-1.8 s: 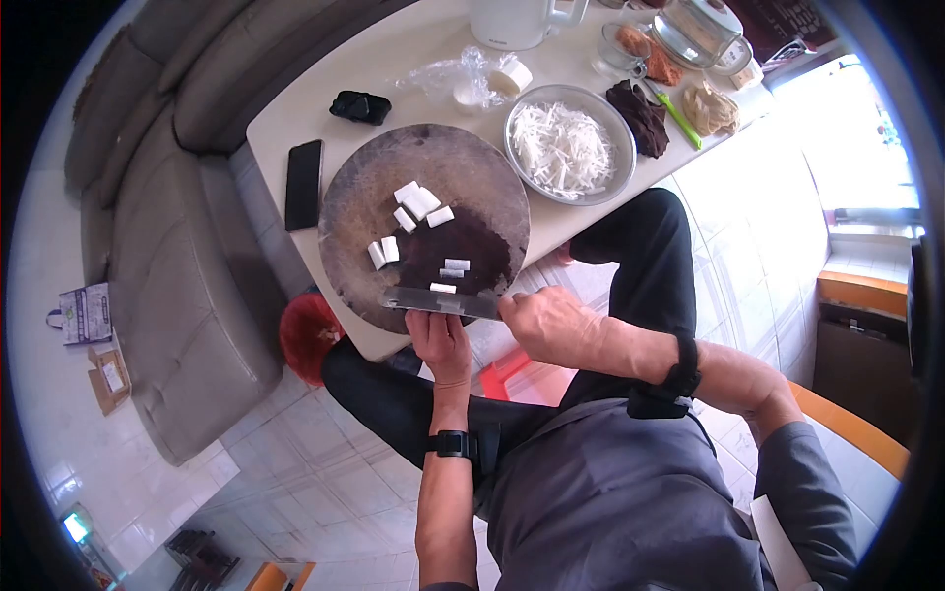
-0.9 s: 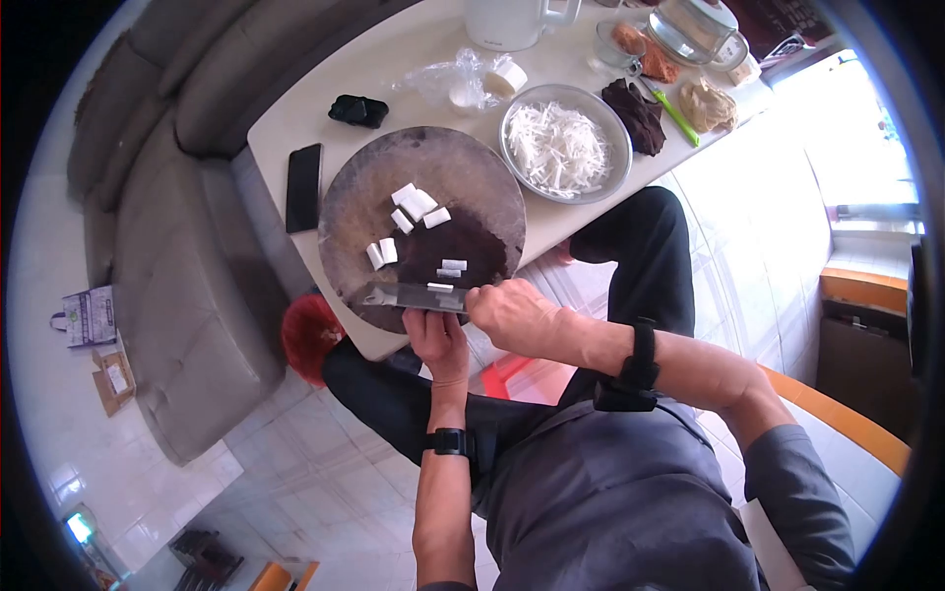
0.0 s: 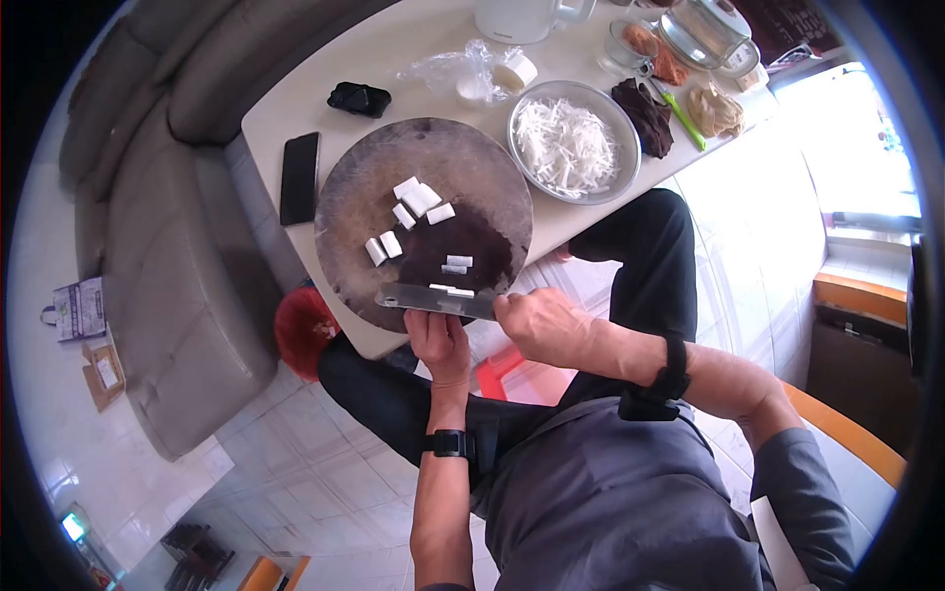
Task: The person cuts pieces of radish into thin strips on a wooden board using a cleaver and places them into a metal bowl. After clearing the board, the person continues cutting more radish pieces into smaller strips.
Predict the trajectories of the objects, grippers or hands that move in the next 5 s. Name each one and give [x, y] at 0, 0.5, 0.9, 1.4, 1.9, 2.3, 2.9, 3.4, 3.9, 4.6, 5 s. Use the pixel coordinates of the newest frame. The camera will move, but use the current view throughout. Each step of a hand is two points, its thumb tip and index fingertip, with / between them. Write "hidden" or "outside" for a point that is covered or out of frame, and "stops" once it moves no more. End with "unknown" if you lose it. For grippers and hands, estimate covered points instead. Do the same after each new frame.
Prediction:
steel cleaver with black handle: [444, 301] [445, 281] [448, 302] [426, 296] [445, 302] [448, 305] [441, 286] [445, 302] [430, 286] [452, 302] [423, 299]
right hand: [519, 324]/[515, 314] [518, 305]/[515, 297] [523, 326]/[519, 315] [498, 323]/[495, 313] [523, 328]/[517, 316] [523, 333]/[518, 320] [517, 312]/[511, 302] [524, 330]/[519, 320] [500, 309]/[497, 302] [526, 329]/[522, 320] [496, 322]/[490, 314]

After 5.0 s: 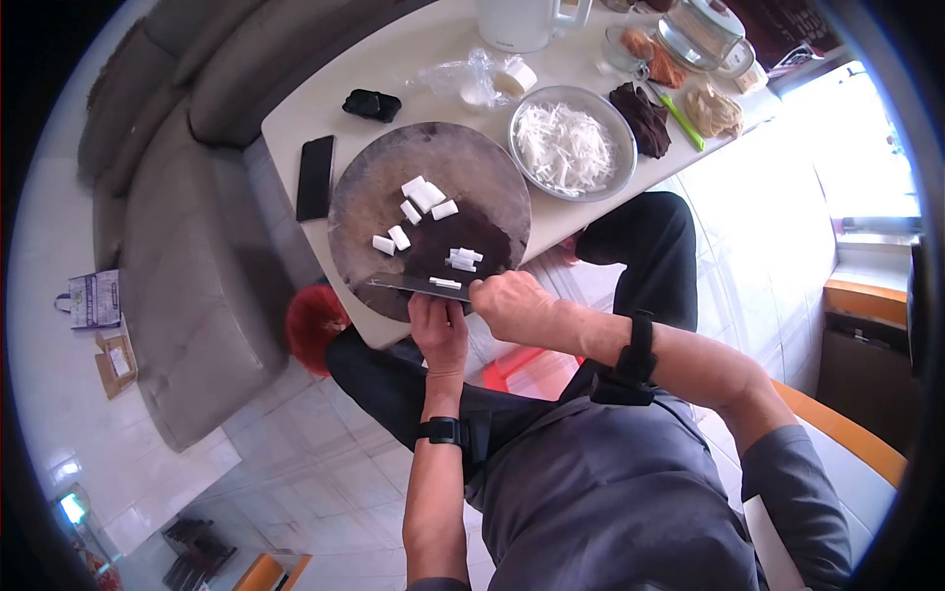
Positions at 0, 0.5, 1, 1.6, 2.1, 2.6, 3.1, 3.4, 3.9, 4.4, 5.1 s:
steel cleaver with black handle: [425, 287] [474, 238] [488, 241] [568, 243] [543, 246] [535, 250] [523, 248] [534, 252] [517, 250] [532, 252] [534, 250]
white radish piece: [444, 284] [441, 278] [453, 273] [498, 239] stops
left hand: [449, 299]/[446, 292] [425, 284]/[420, 276] [450, 278]/[449, 268] [494, 247]/[498, 239] [500, 259]/[498, 249] stops
right hand: [494, 310]/[488, 302] [519, 282]/[528, 293] [524, 287]/[531, 298] [596, 294]/[600, 307] [607, 282]/[607, 276] [603, 277]/[602, 272] [590, 276]/[588, 270] [604, 285]/[605, 279] [586, 279]/[585, 274] [602, 284]/[604, 279] [602, 286]/[599, 278]

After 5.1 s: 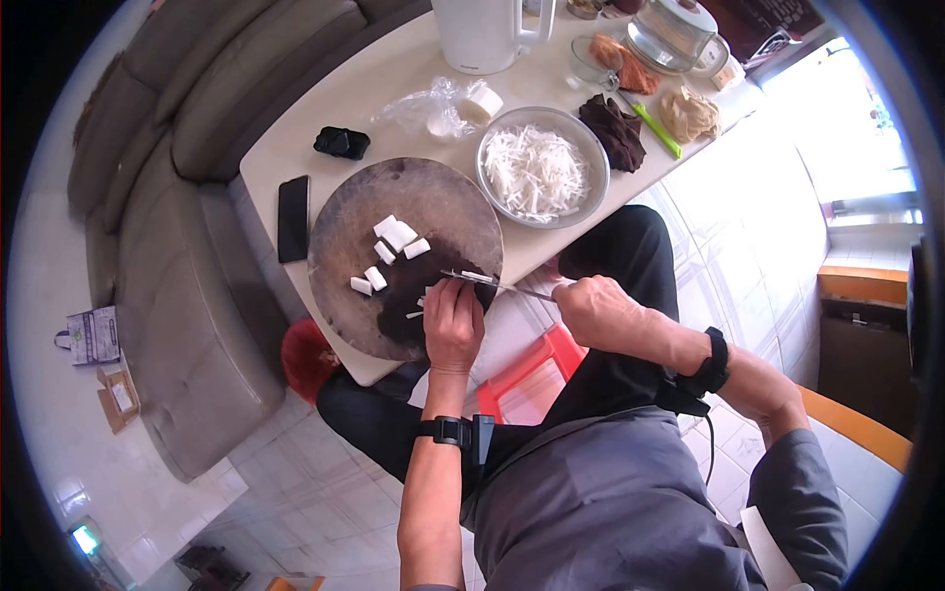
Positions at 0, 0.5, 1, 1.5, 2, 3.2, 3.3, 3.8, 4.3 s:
steel cleaver with black handle: [505, 285] [488, 287] [502, 287] [478, 285] [497, 288] [495, 297] [496, 297] [473, 294] [490, 296]
white radish piece: [467, 278] [462, 277] [461, 280] [457, 279] [446, 290] [458, 288] [460, 287] [449, 283] [455, 289]
left hand: [470, 297]/[469, 287] [470, 298]/[469, 289] [470, 298]/[468, 286] [470, 300]/[468, 289] [451, 301]/[441, 290] [466, 305]/[461, 295] stops
right hand: [576, 316]/[572, 308] [559, 312]/[558, 307] [574, 312]/[574, 309] [552, 311]/[546, 302] [562, 319]/[563, 311] [566, 320]/[567, 315] [571, 326]/[568, 318] [544, 317]/[541, 309] [562, 317]/[564, 314]

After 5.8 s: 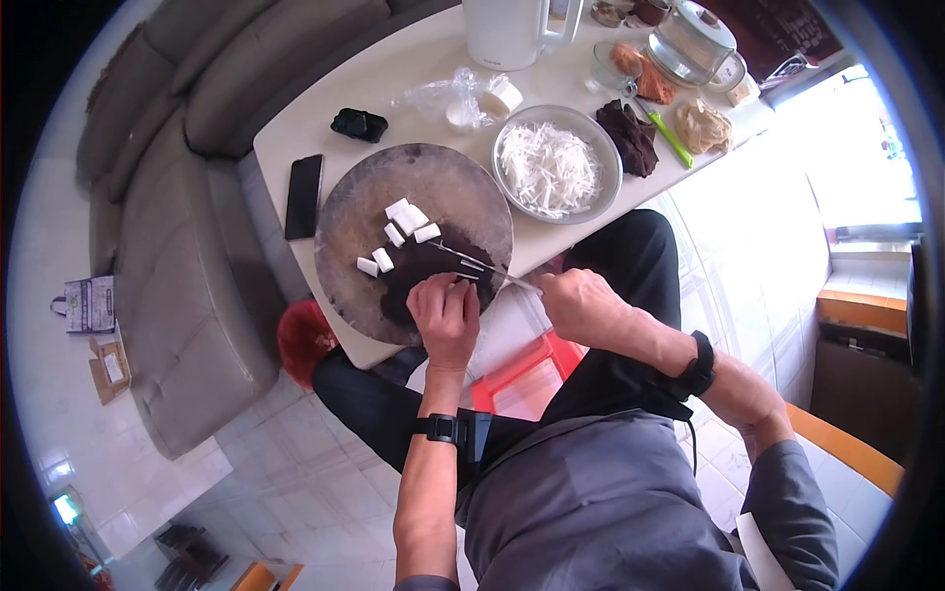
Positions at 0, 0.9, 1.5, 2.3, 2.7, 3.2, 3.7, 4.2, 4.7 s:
steel cleaver with black handle: [495, 270] [506, 276] [508, 282] [472, 278] [489, 281] [477, 278] [494, 282] [497, 268] [473, 281]
white radish piece: [464, 276] [455, 269] [465, 270] [455, 270] [459, 274] [457, 272] [449, 280] stops
left hand: [470, 290]/[465, 283] [457, 283]/[462, 269] [472, 297]/[471, 276] [470, 302]/[468, 281] [469, 300]/[468, 278] [468, 300]/[468, 279] [459, 297]/[452, 282] [448, 297]/[439, 290] [448, 291]/[443, 284]
right hand: [559, 308]/[555, 298] [564, 306]/[573, 305] [570, 307]/[580, 310] [548, 300]/[542, 293] [563, 303]/[555, 293] [547, 301]/[544, 293] [566, 314]/[560, 304] [552, 298]/[560, 298] [540, 314]/[536, 304]

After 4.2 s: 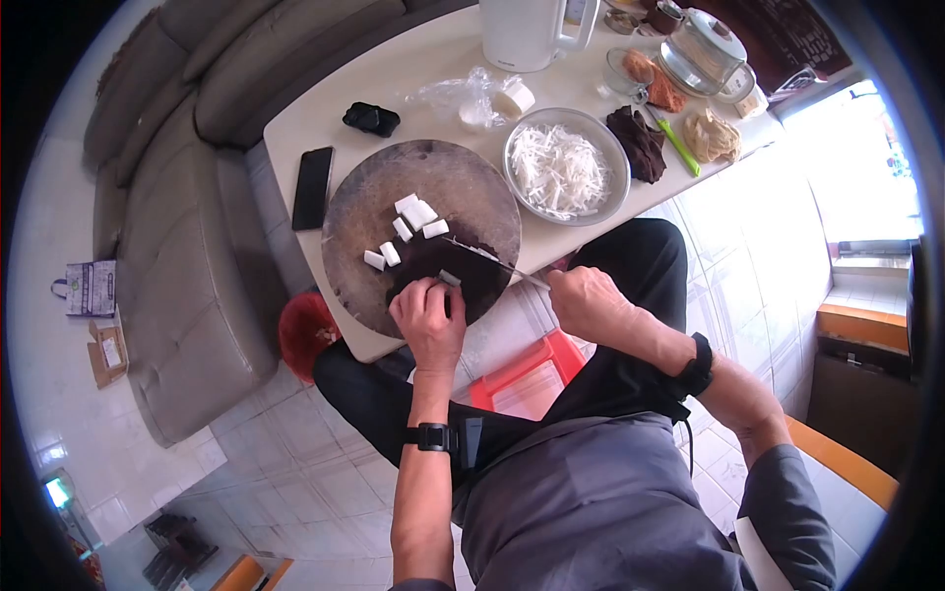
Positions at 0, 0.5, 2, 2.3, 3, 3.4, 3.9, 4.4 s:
steel cleaver with black handle: [505, 266] [480, 277] [475, 289] [465, 282] [475, 290] [473, 288] [483, 278] [486, 275]
right hand: [558, 297]/[566, 298] [546, 314]/[542, 303] [537, 321]/[537, 311] [528, 318]/[527, 311] [544, 324]/[542, 317] [538, 322]/[539, 316] [542, 316]/[543, 311] [542, 316]/[545, 311]

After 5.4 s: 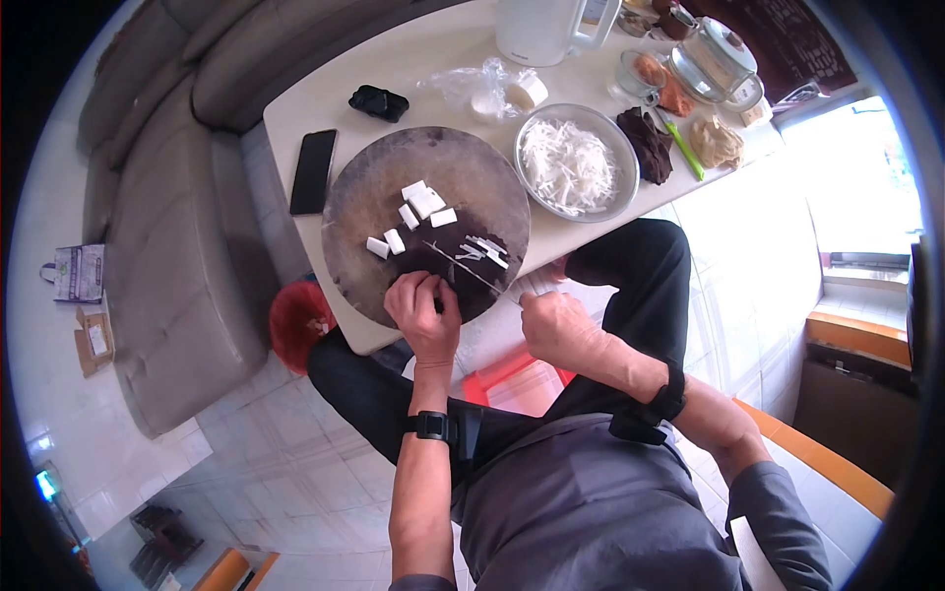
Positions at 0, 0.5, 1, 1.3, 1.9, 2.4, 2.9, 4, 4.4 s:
steel cleaver with black handle: [481, 282] [482, 292] [503, 266] [504, 265] [504, 265] [504, 265] [500, 263] [488, 270] [461, 257]
white radish piece: [447, 276] [433, 285] [431, 280] [436, 282] [468, 268] [467, 264] [463, 256] [462, 257] [451, 250]
left hand: [443, 285]/[437, 278] [439, 297]/[428, 286] [434, 294]/[424, 286] [433, 292]/[427, 286] [472, 281]/[467, 274] [459, 282]/[455, 273] [469, 267]/[464, 265] stops

